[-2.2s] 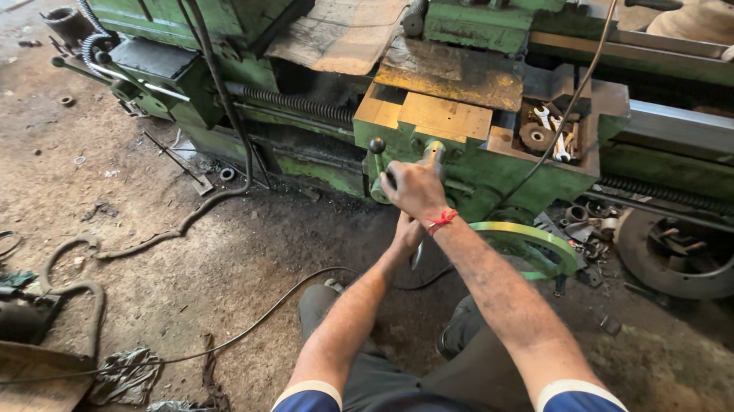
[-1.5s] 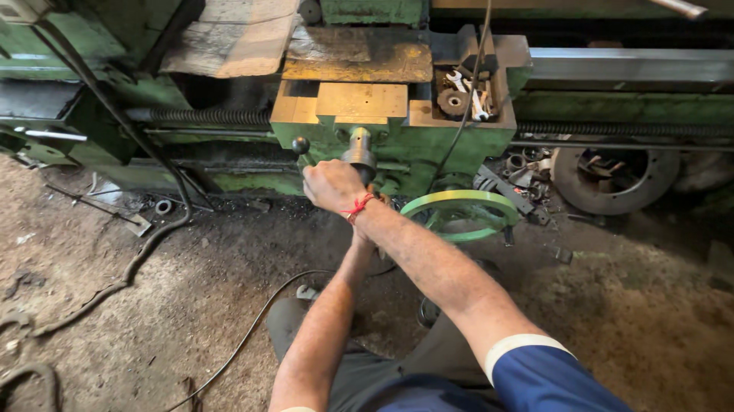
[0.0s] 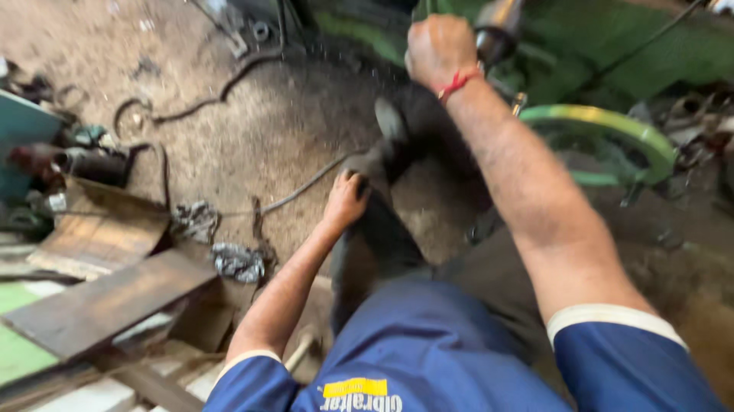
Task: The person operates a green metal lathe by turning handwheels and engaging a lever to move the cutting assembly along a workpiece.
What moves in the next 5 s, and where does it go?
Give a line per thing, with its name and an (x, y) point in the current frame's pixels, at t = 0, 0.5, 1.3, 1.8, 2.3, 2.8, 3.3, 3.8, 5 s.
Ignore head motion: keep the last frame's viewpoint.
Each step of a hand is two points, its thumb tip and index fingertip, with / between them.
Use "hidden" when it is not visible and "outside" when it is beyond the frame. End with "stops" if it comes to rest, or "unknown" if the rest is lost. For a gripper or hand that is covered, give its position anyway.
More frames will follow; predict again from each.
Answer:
steel ball crank handle: (486, 80) (476, 98) (491, 75) (486, 73) (484, 71) (491, 78) (492, 68) (497, 69) (486, 68)
left hand: (368, 188)/(362, 174) (359, 205)/(357, 201) (414, 157)/(407, 153) (491, 77)/(479, 75) (575, 118)/(549, 100) (592, 72)/(560, 78) (578, 42)/(560, 63) (559, 24)/(539, 49) (480, 54)/(474, 53)
right hand: (418, 50)/(425, 50) (397, 70)/(413, 71) (422, 53)/(430, 48) (431, 59)/(434, 64) (430, 60)/(431, 65) (438, 80)/(441, 77) (437, 81)/(440, 81) (436, 99)/(442, 90) (495, 61)/(482, 83)

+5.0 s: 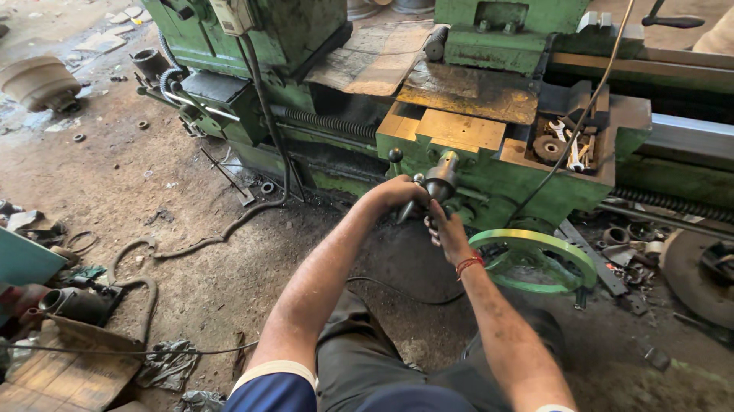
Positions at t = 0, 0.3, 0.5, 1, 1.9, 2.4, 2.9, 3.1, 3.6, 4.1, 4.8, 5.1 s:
left hand: (424, 198)/(421, 197) (417, 197)/(420, 199) (413, 200)/(417, 202) (407, 201)/(417, 202) (408, 208)/(414, 196) (432, 223)/(418, 209) stops
right hand: (434, 202)/(429, 216) (432, 204)/(432, 221) (431, 206)/(436, 224) (428, 205)/(440, 223) (451, 215)/(450, 210) (480, 248)/(487, 241) (427, 312)/(428, 306) (426, 321)/(426, 316) (426, 321)/(427, 316) (461, 206)/(467, 195) (441, 195)/(447, 195) (439, 194)/(444, 194)

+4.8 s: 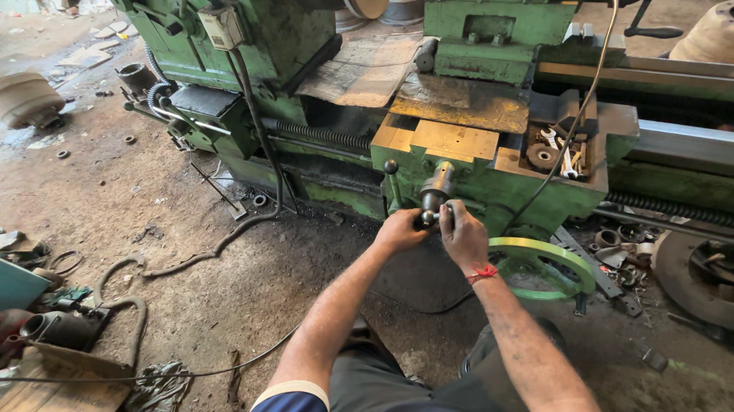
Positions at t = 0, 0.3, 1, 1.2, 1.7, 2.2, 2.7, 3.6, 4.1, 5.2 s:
left hand: (433, 230)/(424, 221) (433, 230)/(424, 219) (432, 229)/(426, 222) (432, 230)/(426, 224) (433, 230)/(428, 225) (432, 229)/(432, 227) (434, 229)/(434, 226) (438, 230)/(440, 228) (438, 230)/(443, 229) (438, 226)/(444, 225)
right hand: (442, 207)/(447, 206) (439, 206)/(444, 206) (435, 203)/(441, 205) (434, 202)/(441, 206) (429, 200)/(439, 206) (425, 200)/(436, 204) (422, 199)/(433, 201) (413, 196)/(423, 202) (418, 204)/(420, 205) (408, 209)/(408, 209)

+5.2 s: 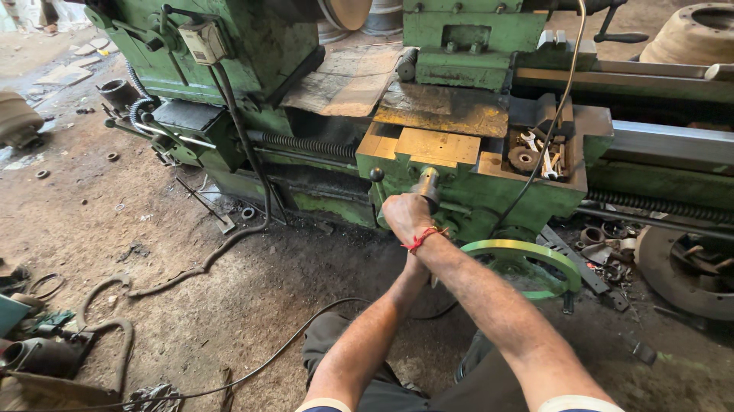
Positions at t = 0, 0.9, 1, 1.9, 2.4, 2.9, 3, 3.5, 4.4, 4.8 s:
steel ball crank handle: (422, 232) (429, 223) (428, 225) (435, 228) (432, 222) (429, 221) (429, 220) (425, 215) (422, 214) (418, 215)
left hand: (429, 228)/(435, 227) (444, 231)/(457, 230) (445, 230)/(458, 230) (444, 213)/(414, 214) (434, 198)/(406, 210) (427, 199)/(409, 218) (425, 198)/(409, 218) (418, 192)/(411, 219) (411, 193)/(420, 217) (408, 197)/(422, 204)
right hand: (398, 212)/(398, 213) (392, 217)/(393, 219) (392, 218)/(392, 219) (444, 220)/(436, 227) (448, 219)/(440, 221) (449, 213)/(436, 215) (448, 210)/(436, 213) (441, 200)/(431, 207) (426, 184)/(427, 193) (414, 181)/(419, 195)

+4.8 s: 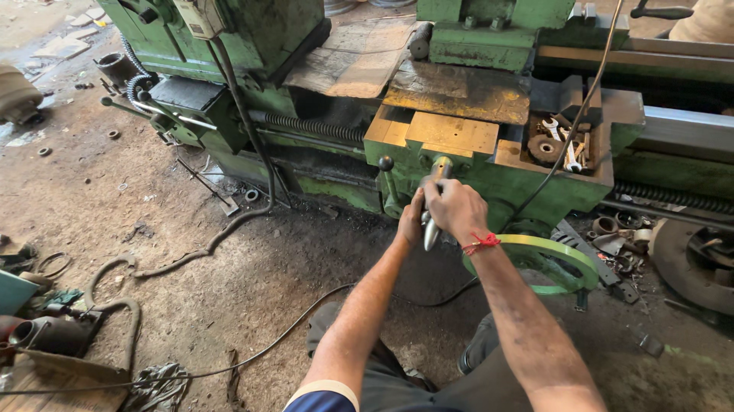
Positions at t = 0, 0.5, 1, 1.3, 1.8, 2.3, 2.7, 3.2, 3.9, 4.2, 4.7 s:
steel ball crank handle: (430, 215) (427, 214) (427, 215) (425, 219) (436, 222) (421, 215) (420, 215) (416, 214) (416, 218) stops
left hand: (419, 194)/(432, 201) (414, 195)/(428, 188) (413, 198)/(429, 198) (406, 204)/(426, 215) (441, 225)/(428, 227) (414, 221)/(416, 220) (410, 219)/(415, 215) (403, 223)/(416, 215) (398, 229)/(411, 218) (397, 231)/(397, 201) (404, 237)/(400, 217)
right hand: (429, 182)/(432, 196) (419, 183)/(422, 190) (415, 181)/(426, 195) (415, 182)/(426, 196) (445, 216)/(451, 208) (428, 221)/(434, 200) (423, 224)/(426, 202) (422, 227)/(426, 206) (421, 229)/(425, 211) (419, 229)/(427, 219) (420, 228)/(427, 207)

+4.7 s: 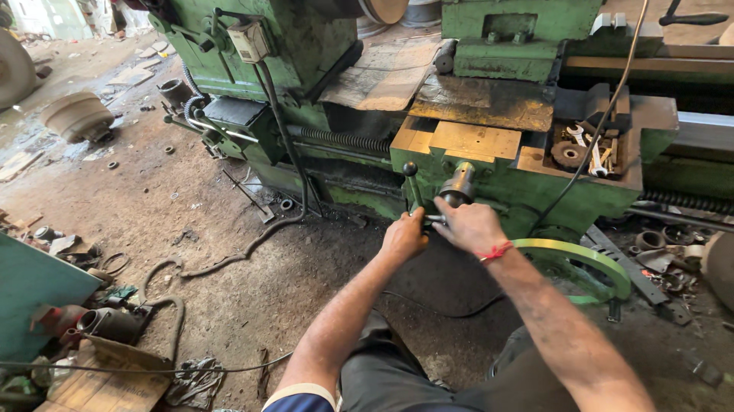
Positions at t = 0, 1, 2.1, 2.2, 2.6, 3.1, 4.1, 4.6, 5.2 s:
steel ball crank handle: (435, 220) (443, 220) (446, 223) (446, 224) (450, 227) (453, 227) (451, 229) (458, 227) (445, 229)
left hand: (423, 235)/(419, 217) (433, 243)/(429, 220) (453, 246)/(443, 225) (454, 247)/(446, 228) (461, 247)/(455, 230) (471, 246)/(469, 233) (477, 243)/(482, 236) (481, 239)/(486, 230) (433, 229)/(434, 226)
right hand: (436, 225)/(443, 206) (447, 203)/(454, 198) (441, 205)/(449, 199) (440, 205)/(447, 199) (438, 207)/(443, 201) (437, 207)/(437, 205) (422, 207)/(424, 209) (420, 209)/(422, 210) (440, 215)/(445, 209)

